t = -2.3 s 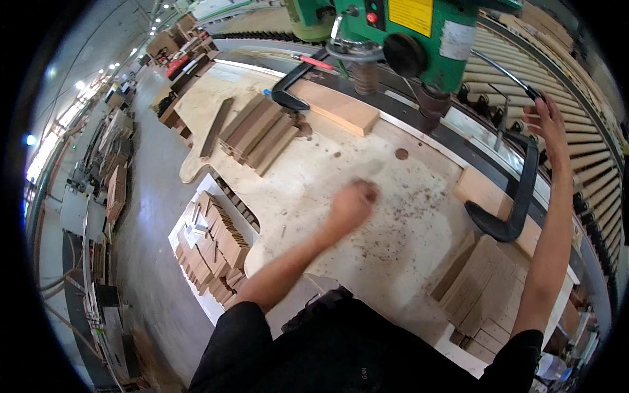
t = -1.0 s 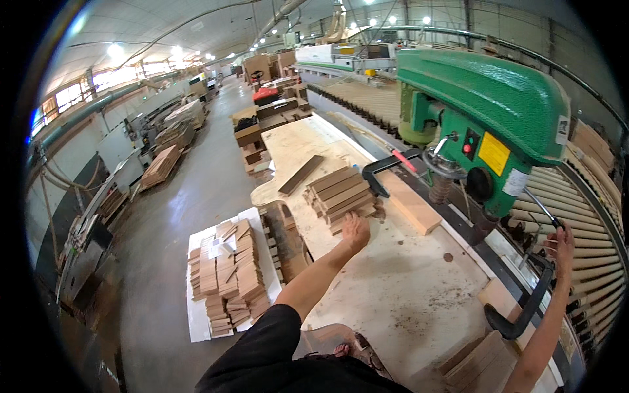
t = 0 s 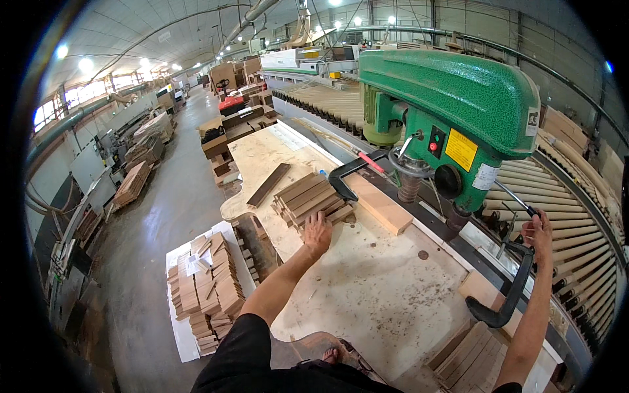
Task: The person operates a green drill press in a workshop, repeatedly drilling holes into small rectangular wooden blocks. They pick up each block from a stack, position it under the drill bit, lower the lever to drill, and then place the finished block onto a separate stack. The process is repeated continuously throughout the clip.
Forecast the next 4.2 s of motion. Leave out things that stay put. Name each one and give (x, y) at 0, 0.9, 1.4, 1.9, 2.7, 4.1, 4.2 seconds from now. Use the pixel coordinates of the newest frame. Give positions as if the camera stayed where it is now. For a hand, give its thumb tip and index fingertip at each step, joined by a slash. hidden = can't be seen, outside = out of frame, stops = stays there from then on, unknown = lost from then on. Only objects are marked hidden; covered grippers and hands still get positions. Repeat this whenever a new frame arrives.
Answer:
small brown wooden block: (332, 217) (401, 259) (417, 270) (418, 256) (431, 246) (425, 244) (425, 244)
left hand: (327, 227)/(324, 221) (389, 261)/(388, 253) (404, 266)/(407, 262) (415, 253)/(419, 249) (422, 242)/(422, 241) (414, 238)/(415, 234) (415, 239)/(416, 235)
right hand: (536, 213)/(536, 209) (537, 216)/(537, 211) (536, 221)/(539, 213) (533, 211)/(537, 212) (532, 221)/(536, 218) (521, 228)/(527, 223) (527, 224)/(532, 218)

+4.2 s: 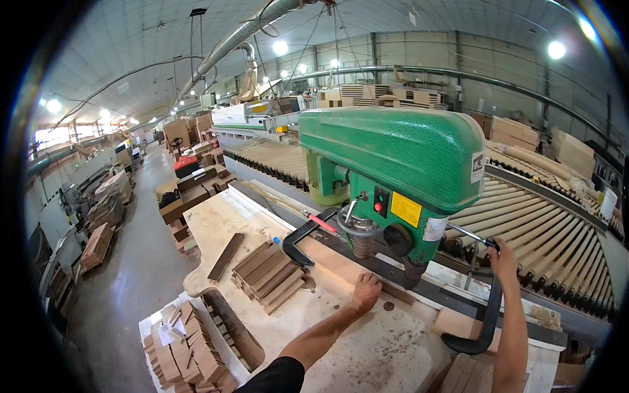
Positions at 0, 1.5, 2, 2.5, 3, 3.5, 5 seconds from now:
small brown wooden block: (392, 291) (421, 305) (417, 305) (399, 320) (434, 373) (437, 380) (437, 380)
metal drill press lever with black grip: (473, 236) hidden (472, 240) (471, 222) stops
left hand: (380, 290)/(381, 286) (398, 299)/(396, 300) (393, 303)/(387, 300) (379, 327)/(378, 324) outside/(413, 387) (308, 312)/(303, 305) (324, 292)/(324, 288)
right hand: (491, 250)/(495, 241) (440, 263)/(445, 257) (478, 257)/(483, 250) (494, 233)/(493, 229) (494, 230)/(493, 229) (495, 232)/(499, 224) (495, 233)/(498, 225)

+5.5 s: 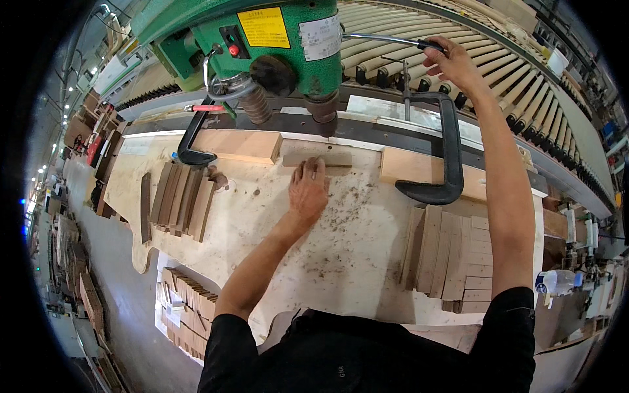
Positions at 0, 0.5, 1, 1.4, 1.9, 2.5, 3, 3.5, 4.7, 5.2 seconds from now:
small brown wooden block: (317, 158) (316, 147) (316, 150) (313, 148) (339, 152) (348, 154) (367, 153) (353, 157) (415, 243) (415, 243)
metal drill press lever with black grip: (392, 39) (391, 59) (364, 88) (363, 71) (390, 46) (372, 71) (387, 57) (405, 41) (397, 37) (394, 37)
left hand: (328, 178)/(319, 160) (329, 174)/(313, 147) (328, 174)/(313, 147) (327, 171)/(313, 147) (318, 154)/(310, 145) (325, 152)/(317, 150) (333, 151)/(326, 144) (324, 176)/(325, 167) (231, 212)/(220, 205) (215, 212)/(210, 210)
right hand: (427, 50)/(428, 42) (412, 80)/(419, 72) (356, 95)/(365, 84) (375, 96)/(381, 87) (420, 60)/(429, 51) (383, 95)/(391, 86) (366, 93)/(368, 89) (432, 49)/(431, 49) (429, 47)/(432, 39) (427, 46)/(430, 40)

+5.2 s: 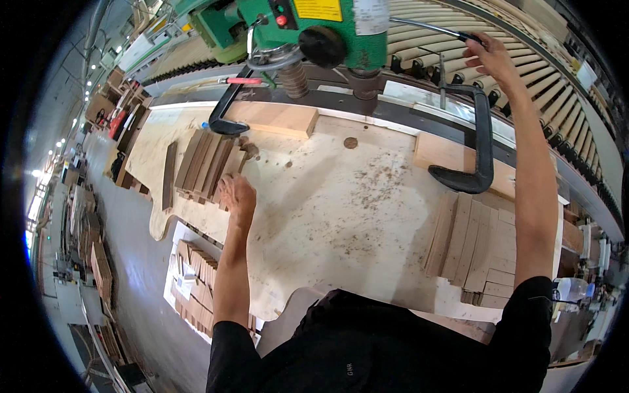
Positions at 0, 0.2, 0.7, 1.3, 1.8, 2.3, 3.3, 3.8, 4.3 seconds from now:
small brown wooden block: (234, 169) (238, 175) (346, 140) (349, 146) (352, 124) (353, 125) (350, 126) (352, 126) (383, 134)
metal drill press lever with black grip: (435, 28) (432, 27) (434, 29) (432, 36) (436, 36) (414, 71) (396, 59) (419, 51) (432, 36)
left hand: (242, 182)/(237, 179) (242, 182)/(236, 177) (339, 148)/(345, 141) (343, 149)/(347, 144) (346, 129)/(345, 127) (347, 131)/(346, 128) (343, 130)/(343, 127) (353, 133)/(352, 127) (360, 133)/(349, 127)
right hand: (467, 40)/(470, 35) (468, 41)/(469, 34) (468, 45)/(468, 38) (464, 52)/(465, 46) (466, 54)/(467, 49) (408, 84)/(415, 75) (401, 80)/(409, 73) (439, 74)/(444, 70) (460, 48)/(465, 44)

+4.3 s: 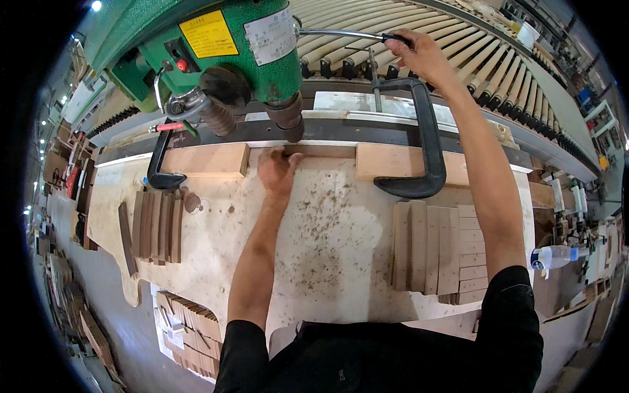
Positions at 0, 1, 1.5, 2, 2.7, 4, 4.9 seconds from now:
small brown wooden block: (319, 151) (327, 149) (318, 160) (395, 240) (391, 241) (410, 245) (410, 245)
small brown wooden block: hidden hidden hidden hidden hidden (275, 181) (282, 152)
metal drill press lever with black grip: (354, 34) (330, 68) (350, 28) (368, 32) hidden (354, 31) (353, 50)
left hand: (296, 156)/(284, 152) (288, 155)/(286, 151) (296, 177)/(287, 165) (390, 279)/(373, 276) (409, 285)/(392, 270) (260, 186)/(261, 179) (276, 160)/(277, 156)
right hand: (388, 41)/(393, 35) (329, 86)/(340, 76) (393, 38)/(393, 30) (394, 37)/(388, 32) (389, 33)/(387, 29) (396, 38)/(396, 31) (381, 71)/(384, 62)

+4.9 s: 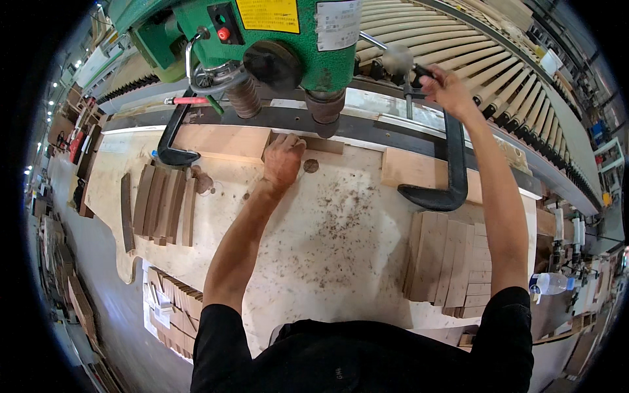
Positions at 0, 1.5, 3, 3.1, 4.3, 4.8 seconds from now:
small brown wooden block: (308, 143) (353, 149) (366, 224) (374, 231) hidden hidden
metal drill press lever with black grip: (395, 54) (400, 42) hidden hidden hidden hidden
red-handled hand tool: (191, 100) (191, 100) (191, 100) (191, 100) (191, 100) (214, 95)
left hand: (301, 151)/(302, 147) (325, 147)/(315, 140) (357, 262)/(349, 254) (364, 270)/(356, 261) (249, 210)/(246, 205) (205, 102)/(206, 96)
right hand: (420, 80)/(422, 71) (431, 62)/(435, 58) (471, 29)/(468, 2) (484, 52)/(479, 21) (422, 343)/(422, 329) (315, 347)/(312, 335)

